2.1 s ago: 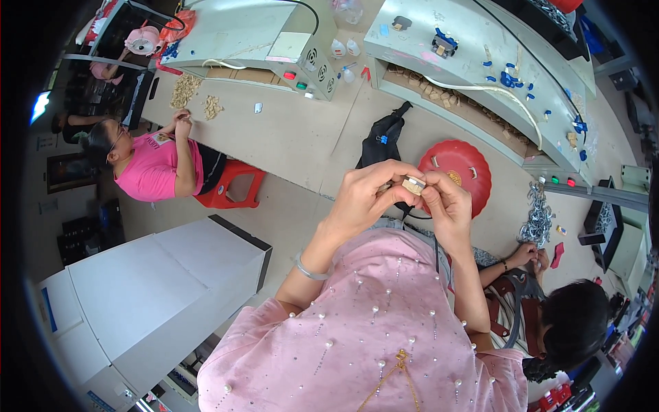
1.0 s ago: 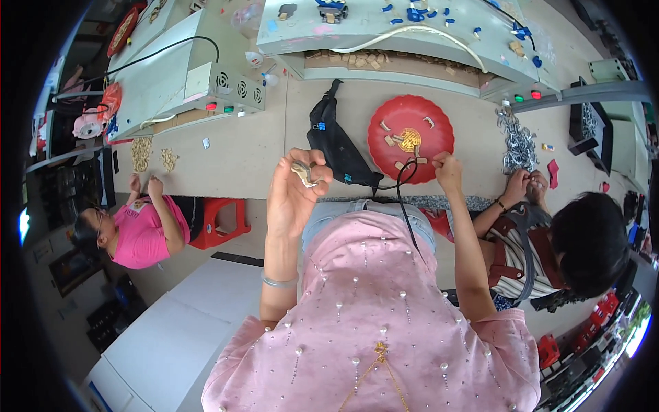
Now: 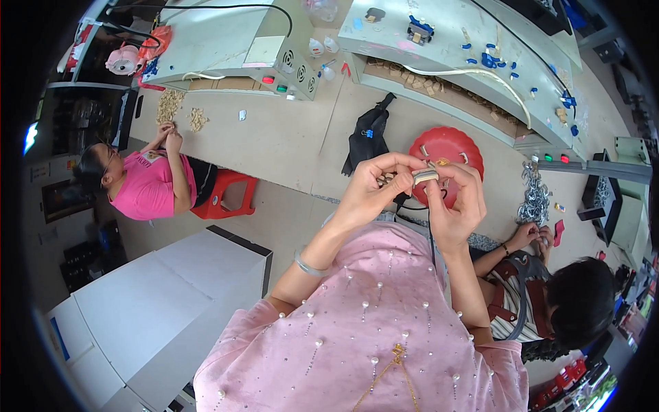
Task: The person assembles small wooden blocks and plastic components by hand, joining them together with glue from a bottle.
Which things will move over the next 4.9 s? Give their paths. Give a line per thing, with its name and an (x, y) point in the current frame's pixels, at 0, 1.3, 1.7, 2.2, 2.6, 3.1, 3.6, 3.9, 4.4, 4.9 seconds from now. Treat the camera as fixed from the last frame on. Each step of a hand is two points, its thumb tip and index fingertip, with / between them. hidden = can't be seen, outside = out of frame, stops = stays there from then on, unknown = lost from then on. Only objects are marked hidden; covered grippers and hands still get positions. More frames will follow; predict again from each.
bunch of wooden blocks with grey trim: (386, 179) (367, 180) (360, 176) (362, 177) (362, 177) (358, 185) (354, 187) (352, 187) (373, 185) (373, 182)
wooden block with grey trim: (425, 176) (395, 167) (396, 173) (397, 174) (397, 176) (393, 181) (397, 190) (384, 184) (377, 177) hidden
left hand: (415, 175)/(422, 162) (395, 176)/(390, 153) (397, 179)/(391, 162) (395, 180)/(388, 170) (395, 181)/(389, 171) (387, 183)/(383, 174) (383, 186)/(384, 182) (378, 185)/(376, 180) (372, 163)/(377, 175) (378, 159)/(379, 165)
right hand: (433, 177)/(441, 169) (405, 177)/(410, 160) (414, 173)/(412, 163) (412, 172)/(410, 161) (413, 171)/(408, 166) (410, 178)/(406, 174) (418, 184)/(409, 180) (405, 190)/(398, 183) (444, 166)/(447, 161) (437, 161)/(442, 158)

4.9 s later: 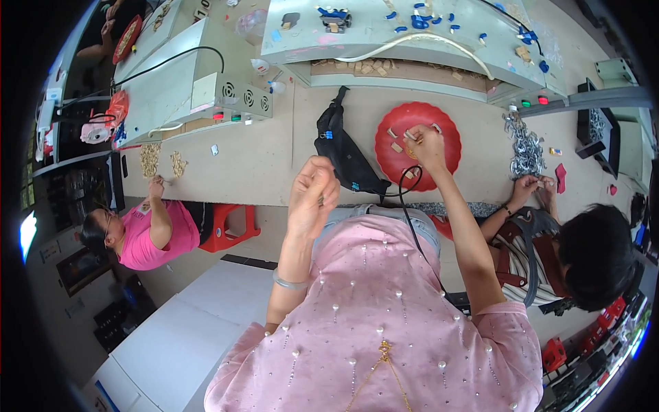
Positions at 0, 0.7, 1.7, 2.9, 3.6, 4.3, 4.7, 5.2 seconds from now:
bunch of wooden blocks with grey trim: (324, 190) (323, 187) (320, 194) (312, 189) (312, 187) (315, 186) (314, 189) (299, 196)
wooden block with grey trim: (409, 136) (354, 177) (352, 181) (348, 178) (351, 171) (350, 173) (345, 176) (299, 182)
left hand: (324, 167)/(328, 171) (347, 183)/(348, 172) (339, 187)/(344, 183) (340, 179)/(340, 177) (332, 181)/(339, 168) (337, 181)/(340, 168) (335, 181)/(340, 169) (278, 166)/(299, 176)
right hand: (406, 142)/(411, 137) (360, 190)/(362, 161) (355, 190)/(355, 182) (352, 183)/(352, 178) (359, 178)/(352, 177) (363, 176)/(351, 177) (357, 181)/(348, 175) (401, 148)/(408, 142)

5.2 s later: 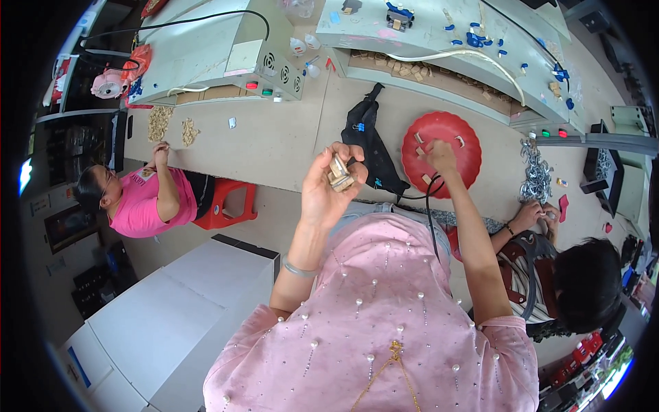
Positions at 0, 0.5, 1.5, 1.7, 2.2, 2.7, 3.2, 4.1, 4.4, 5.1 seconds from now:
bunch of wooden blocks with grey trim: (340, 180) (345, 181) (362, 185) (361, 184) (359, 179) (361, 178) (348, 183) (382, 169) (376, 175) (380, 177)
wooden block with grey trim: (420, 151) (429, 154) (402, 187) (403, 186) (400, 181) (402, 179) (372, 170) hidden hidden hidden
wooden block with grey trim: (419, 138) (419, 138) (419, 138) (419, 138) (419, 138) (419, 138) (419, 138) (418, 174) (413, 175) (406, 178)
left hand: (323, 146)/(343, 160) (351, 153)/(360, 154) (394, 189)/(393, 178) (394, 187)/(394, 177) (392, 182)/(393, 172) (394, 180)/(395, 169) (359, 166)/(365, 171) (408, 171)/(409, 166) (407, 178)/(407, 168) (401, 181)/(400, 173)
right hand: (423, 154)/(430, 150) (427, 155)/(429, 154) (410, 191)/(409, 180) (411, 190)/(410, 181) (408, 186)/(408, 177) (409, 186)/(410, 175) (430, 141)/(436, 134) (427, 184)/(435, 170) (422, 181)/(427, 171) (417, 182)/(420, 177)

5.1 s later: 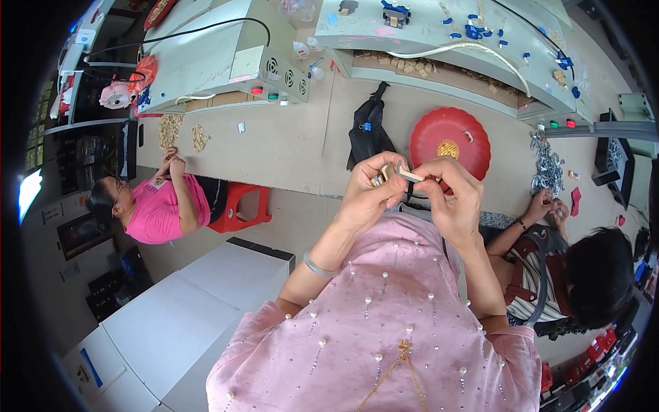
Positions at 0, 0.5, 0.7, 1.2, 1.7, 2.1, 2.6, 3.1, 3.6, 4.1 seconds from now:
bunch of wooden blocks with grey trim: (383, 175) (377, 175) (388, 184) (418, 152) (448, 154) stops
wooden block with grey trim: (411, 175) (400, 175) (393, 168) hidden hidden hidden hidden hidden hidden hidden
plain wooden block: hidden hidden hidden hidden hidden hidden hidden (447, 174) (458, 152) (465, 158)
left hand: (404, 179)/(404, 171) (394, 177)/(396, 170) (390, 164)/(396, 161) (424, 141)/(423, 143) (430, 146)/(426, 139) (396, 175)/(399, 174) (397, 178)/(400, 174) (444, 167)/(453, 156) (457, 156)/(459, 145) (462, 164)/(464, 146)
right hand: (421, 179)/(423, 174) (442, 159)/(440, 153) (467, 149)/(472, 143) (467, 148)/(471, 142) (490, 169)/(491, 163) (492, 98)/(495, 94) (492, 95)/(492, 96) (470, 162)/(468, 157) (519, 145)/(524, 148) (522, 136)/(526, 139)

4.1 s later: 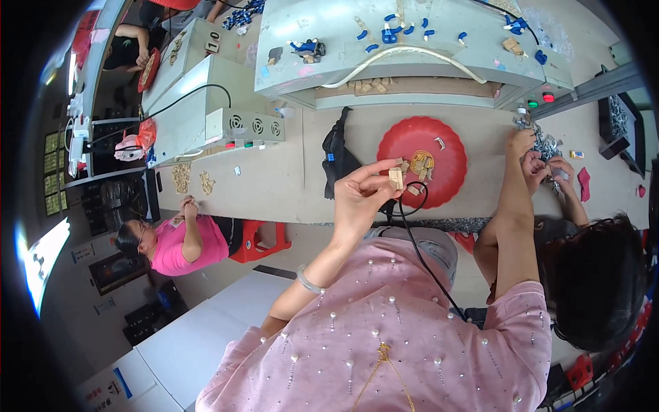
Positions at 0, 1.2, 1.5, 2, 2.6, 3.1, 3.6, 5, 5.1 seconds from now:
plain wooden block: (395, 178) (394, 189) (389, 189) (389, 188) (371, 198) (362, 196) hidden (380, 180) (381, 180)
curved grey plastic strip: hidden (418, 183) (412, 185) (419, 183) (402, 195) (398, 186) (404, 191) (393, 181) (389, 179)
left hand: (392, 185)/(393, 165) (393, 194)/(389, 182) (387, 195)/(383, 180) (387, 194)/(387, 178) (392, 189)/(391, 191) (386, 189)/(383, 192) (398, 209)/(391, 200) (381, 185)/(378, 176) (381, 185)/(378, 175)
right hand: (510, 123)/(515, 126) (425, 193)/(425, 174) (417, 192)/(420, 174) (426, 188)/(422, 173) (414, 191)/(414, 187) (458, 169)/(453, 162) (416, 196)/(409, 184) (400, 190)/(402, 186) (398, 189)/(400, 184)

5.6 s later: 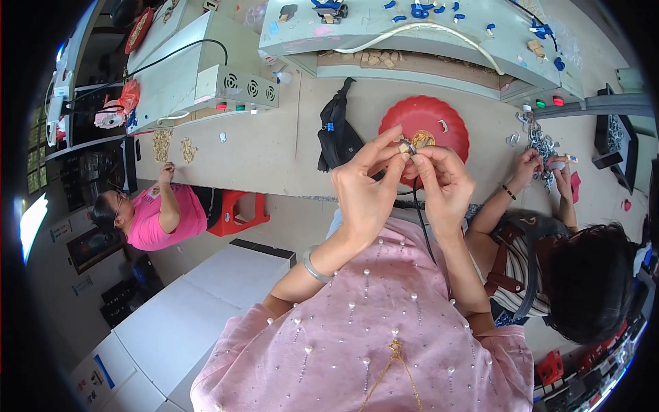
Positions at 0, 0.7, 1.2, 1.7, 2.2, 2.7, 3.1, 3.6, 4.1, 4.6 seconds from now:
plain wooden block: (405, 149) (409, 146) (419, 164) (418, 183) (419, 183) (425, 189) (423, 181) stops
curved grey plastic strip: (411, 148) (405, 149) (413, 168) (418, 187) (421, 187) (426, 192) (426, 179) stops
left hand: (400, 156)/(396, 130) (400, 152)/(396, 128) (411, 175)/(408, 143) (414, 192)/(409, 180) (412, 190)/(410, 183) (417, 192)/(415, 188) (415, 195)/(417, 178) (417, 194)/(419, 172) (420, 182)/(414, 176) (417, 183)/(415, 176)
right hand: (419, 158)/(417, 151) (415, 159)/(419, 141) (428, 169)/(432, 160) (428, 180)/(426, 169) (425, 184)/(424, 180) (427, 186)/(428, 186) (423, 184)/(427, 180) (420, 176)/(420, 172) (423, 182)/(419, 176) (430, 177)/(426, 172)

